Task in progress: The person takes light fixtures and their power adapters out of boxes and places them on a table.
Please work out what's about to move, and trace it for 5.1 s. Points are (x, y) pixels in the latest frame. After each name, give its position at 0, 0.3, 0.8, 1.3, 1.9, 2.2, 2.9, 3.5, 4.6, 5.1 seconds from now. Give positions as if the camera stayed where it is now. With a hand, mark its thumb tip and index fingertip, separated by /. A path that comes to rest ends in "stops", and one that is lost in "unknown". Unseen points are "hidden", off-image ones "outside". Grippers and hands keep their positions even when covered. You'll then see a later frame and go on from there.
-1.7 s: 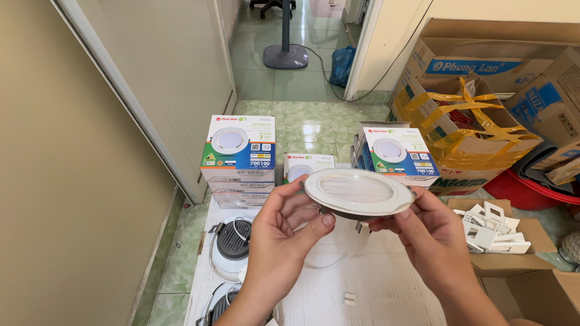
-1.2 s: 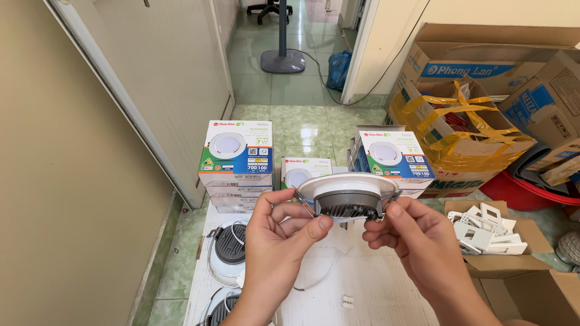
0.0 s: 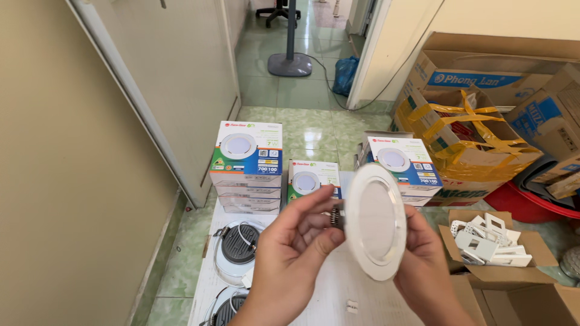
round white LED downlight: (372, 221) (373, 231) (378, 227) (380, 217) (357, 241) (367, 230) (364, 208) (348, 207) (370, 212) (358, 201)
left hand: (341, 235)/(329, 190) (350, 240)/(354, 211) (349, 240)/(345, 207) (307, 222)/(324, 205) (344, 237)/(351, 214) (337, 231)/(341, 212) (344, 232)/(323, 185) (330, 220)/(309, 185) (333, 231)/(326, 199) (332, 219)/(312, 191)
right hand: (375, 241)/(384, 212) (349, 242)/(350, 223) (365, 243)/(373, 208) (406, 236)/(419, 206) (371, 259)/(384, 224) (402, 240)/(406, 212) (407, 213)/(397, 191) (382, 216)/(379, 222) (400, 239)/(405, 199) (398, 222)/(392, 191)

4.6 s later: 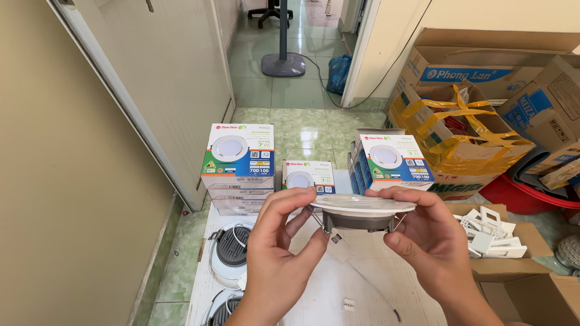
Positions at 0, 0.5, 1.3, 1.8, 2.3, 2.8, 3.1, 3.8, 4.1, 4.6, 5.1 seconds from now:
round white LED downlight: (360, 211) (348, 200) (352, 203) (353, 207) (349, 196) (356, 200) (380, 202) (354, 194) (348, 194) (350, 213) (336, 216)
white power adapter with dark ends: hidden (340, 283) (368, 301) (354, 300) (336, 270) (347, 280) (346, 277) (343, 271) (343, 271) (347, 280) (341, 290)
left hand: (323, 232)/(314, 200) (323, 219)/(303, 192) (319, 220)/(311, 204) (320, 222)/(312, 197) (317, 220)/(306, 198) (355, 249)/(347, 216) (377, 263)/(385, 241) (329, 228)/(322, 219) (316, 217)/(310, 212) (324, 226)/(322, 213) (325, 231)/(324, 220)
right hand: (390, 237)/(394, 197) (389, 219)/(383, 189) (406, 201)/(387, 208) (397, 207)/(386, 195) (377, 225)/(372, 215) (369, 223)/(354, 214) (366, 221)/(347, 216) (381, 219)/(379, 218) (381, 219)/(379, 216) (360, 261)/(375, 243) (344, 268)/(361, 248)

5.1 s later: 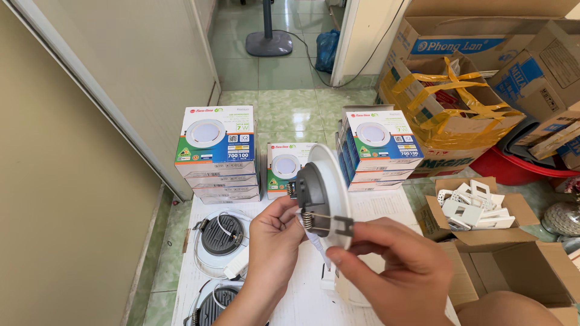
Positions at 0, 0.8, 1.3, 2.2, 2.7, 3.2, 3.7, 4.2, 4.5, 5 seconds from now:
round white LED downlight: (322, 199) (406, 170) (312, 229) stops
white power adapter with dark ends: (330, 274) (376, 301) (339, 244) (337, 262) (343, 294) (347, 283) (353, 282) (357, 279) (355, 281) (353, 281)
left hand: (312, 215)/(311, 203) outside/(408, 296) (342, 245)/(349, 221) (319, 240)/(350, 229) (323, 278)/(348, 257) (329, 271)/(347, 256) (337, 269)/(349, 254) (336, 271)/(344, 252) stops
right hand: (331, 253)/(348, 232) (427, 199)/(426, 191) (349, 244)/(344, 229) (347, 296)/(349, 256) (334, 320)/(350, 285) (357, 301)/(349, 285) (370, 292)/(354, 292) (381, 284)/(349, 281) (373, 294)/(341, 281) (374, 288)/(331, 290)

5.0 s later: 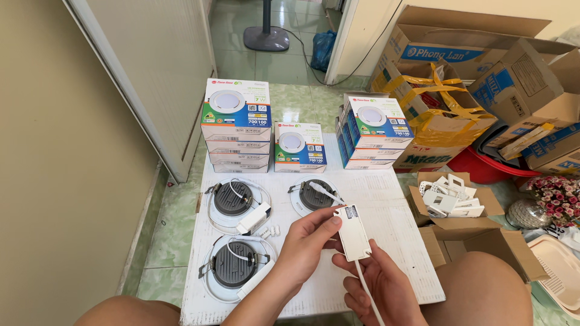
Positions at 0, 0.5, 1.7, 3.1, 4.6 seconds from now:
white power adapter with dark ends: (353, 233) (351, 236) (346, 232) (336, 234) (357, 203)
left hand: (338, 218)/(348, 208) (341, 220)/(349, 208) (342, 231)/(349, 211) (344, 231)/(349, 221) (358, 242)/(336, 198)
right hand: (370, 240)/(332, 245) (368, 246)/(346, 244) (353, 259)/(351, 241) (343, 271)/(353, 245) (345, 218)/(348, 203)

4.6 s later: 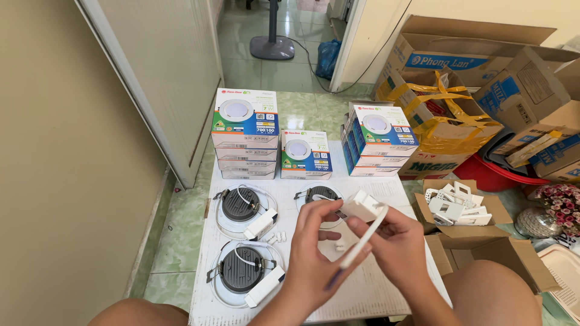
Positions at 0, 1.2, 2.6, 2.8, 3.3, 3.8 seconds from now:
round white LED downlight: (320, 199) (320, 199) (324, 205) (331, 202) (371, 206) (386, 211)
white power adapter with dark ends: (364, 208) (291, 202) (260, 189) (257, 183) (258, 195) (325, 232)
left hand: (366, 246)/(344, 204) (282, 205)/(298, 196) (265, 177)/(246, 180) (251, 177)/(244, 168) (249, 180)/(251, 160) (366, 252)/(323, 211)
right hand: (353, 223)/(355, 209) (353, 251)/(343, 245) (319, 221)/(325, 189) (328, 221)/(327, 187) (355, 226)/(368, 188) (386, 210)/(387, 191)

